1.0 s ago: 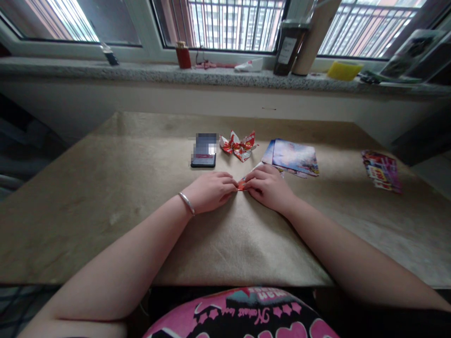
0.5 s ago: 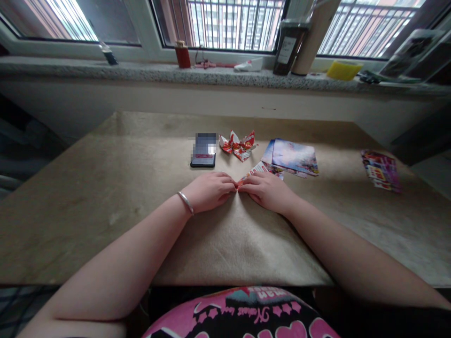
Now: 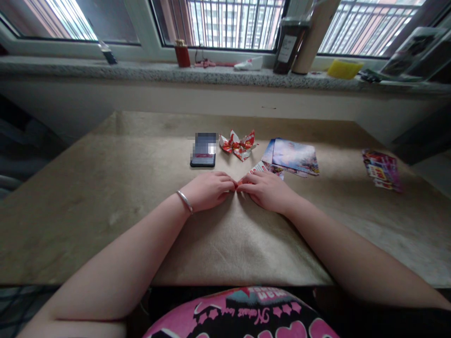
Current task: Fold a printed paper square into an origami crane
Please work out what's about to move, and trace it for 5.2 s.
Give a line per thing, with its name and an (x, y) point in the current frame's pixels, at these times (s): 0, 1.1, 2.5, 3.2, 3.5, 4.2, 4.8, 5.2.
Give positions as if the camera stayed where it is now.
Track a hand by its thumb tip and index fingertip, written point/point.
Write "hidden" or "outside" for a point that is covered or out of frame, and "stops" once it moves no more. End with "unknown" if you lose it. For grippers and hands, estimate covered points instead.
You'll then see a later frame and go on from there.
right hand: (247, 192)/(238, 191) (257, 189)/(248, 192) (250, 191)/(242, 188) (261, 189)/(251, 191) (265, 188)/(254, 192) (276, 186)/(269, 195) (281, 187)/(271, 196) (275, 183)/(271, 188)

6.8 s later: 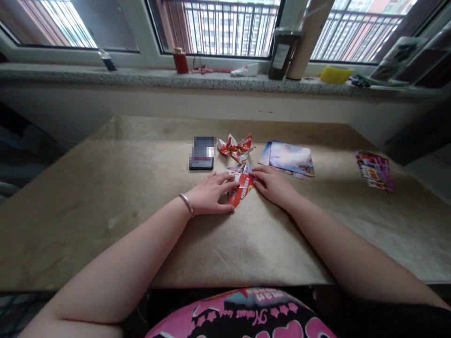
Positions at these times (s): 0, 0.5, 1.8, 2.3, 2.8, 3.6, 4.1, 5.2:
red and blue printed paper square: (240, 186) (241, 187) (244, 190) (243, 191) (242, 191) (240, 188) (239, 185) (239, 177)
left hand: (234, 210)/(240, 186) (233, 200)/(237, 184) (236, 198)/(238, 181) (237, 204)/(236, 175) (229, 199)/(235, 185) (218, 192)/(218, 189) (216, 189)/(216, 189) (220, 182)/(215, 180)
right hand: (254, 181)/(248, 175) (255, 183)/(250, 176) (256, 194)/(246, 184) (255, 195)/(245, 185) (256, 195)/(246, 185) (266, 195)/(255, 190) (267, 190)/(257, 189) (257, 185)/(264, 185)

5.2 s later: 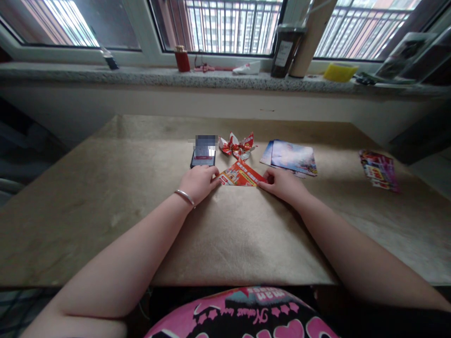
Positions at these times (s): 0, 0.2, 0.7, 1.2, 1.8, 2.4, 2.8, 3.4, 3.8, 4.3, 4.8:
red and blue printed paper square: (240, 176) (240, 176) (239, 175) (239, 182) (238, 185) (238, 182) stops
left hand: (222, 180)/(216, 179) (215, 181)/(216, 178) (211, 181)/(217, 179) (214, 178)/(214, 180) (220, 192)/(225, 190) (222, 193)/(226, 191) (220, 197)/(220, 192) (232, 189)/(226, 198) (229, 187)/(222, 194) (226, 187)/(221, 190) (225, 186)/(222, 188)
right hand: (259, 183)/(265, 184) (263, 185)/(266, 185) (268, 186)/(267, 186) (265, 185)/(264, 188) (259, 196)/(254, 195) (258, 193)/(258, 198) (260, 191)/(259, 194) (257, 193)/(254, 196) (256, 192)/(253, 195) (253, 192)/(247, 191) (253, 192)/(246, 192)

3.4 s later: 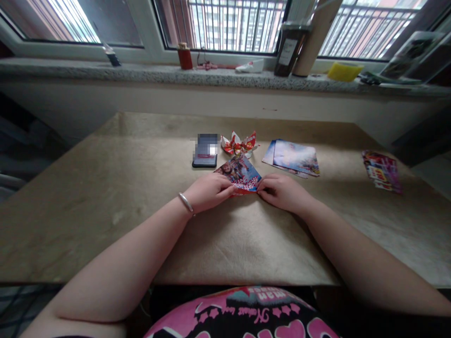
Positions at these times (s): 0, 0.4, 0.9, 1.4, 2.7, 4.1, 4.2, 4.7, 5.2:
left hand: (237, 188)/(229, 197) (233, 186)/(226, 193) (230, 186)/(225, 189) (229, 185)/(225, 187) (229, 190)/(232, 186) (236, 195)/(239, 184) (237, 194)/(239, 183) (239, 193)/(241, 183) (241, 196)/(241, 185)
right hand: (261, 192)/(258, 195) (260, 191)/(257, 194) (257, 191)/(251, 190) (257, 191)/(250, 191) (257, 189)/(250, 188) (256, 187)/(250, 187) (258, 187)/(253, 187) (262, 187)/(258, 189) (262, 187)/(258, 189)

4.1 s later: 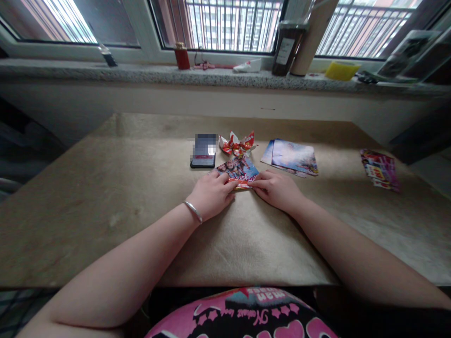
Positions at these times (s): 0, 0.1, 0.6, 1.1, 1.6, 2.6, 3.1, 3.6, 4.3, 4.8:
left hand: (234, 195)/(237, 184) (235, 194)/(237, 184) (237, 194)/(239, 184) (239, 197)/(239, 185) (241, 197)/(245, 184) (241, 198)/(245, 183) (242, 202)/(247, 186) (240, 204)/(246, 189) stops
right hand: (254, 188)/(248, 187) (256, 187)/(251, 187) (260, 187)/(256, 189) (260, 187)/(256, 190) (266, 186)/(259, 188) (259, 188)/(250, 189) (259, 188)/(248, 189) (259, 189)/(249, 191) (270, 188)/(255, 192) (279, 185)/(263, 190)

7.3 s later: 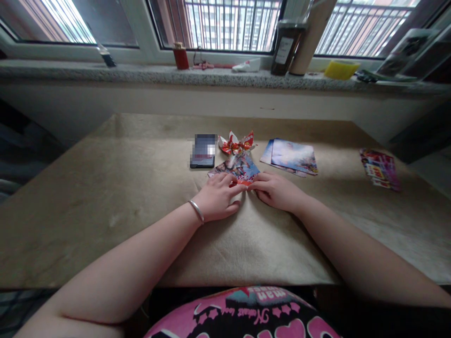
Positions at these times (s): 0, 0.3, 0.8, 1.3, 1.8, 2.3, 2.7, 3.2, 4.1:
left hand: (239, 202)/(246, 188) (239, 201)/(247, 188) (236, 197)/(245, 189) (230, 195)/(238, 190) (226, 196)/(231, 194) (224, 196)/(228, 195) (220, 196)/(224, 197) (216, 193)/(221, 198) (217, 194)/(221, 198)
right hand: (257, 190)/(246, 191) (258, 189)/(245, 191) (258, 190)/(246, 192) (258, 190)/(248, 193) (258, 191)/(248, 193) (260, 190)/(248, 193) (260, 190)/(249, 193) (261, 190)/(249, 193) (278, 183)/(273, 191)

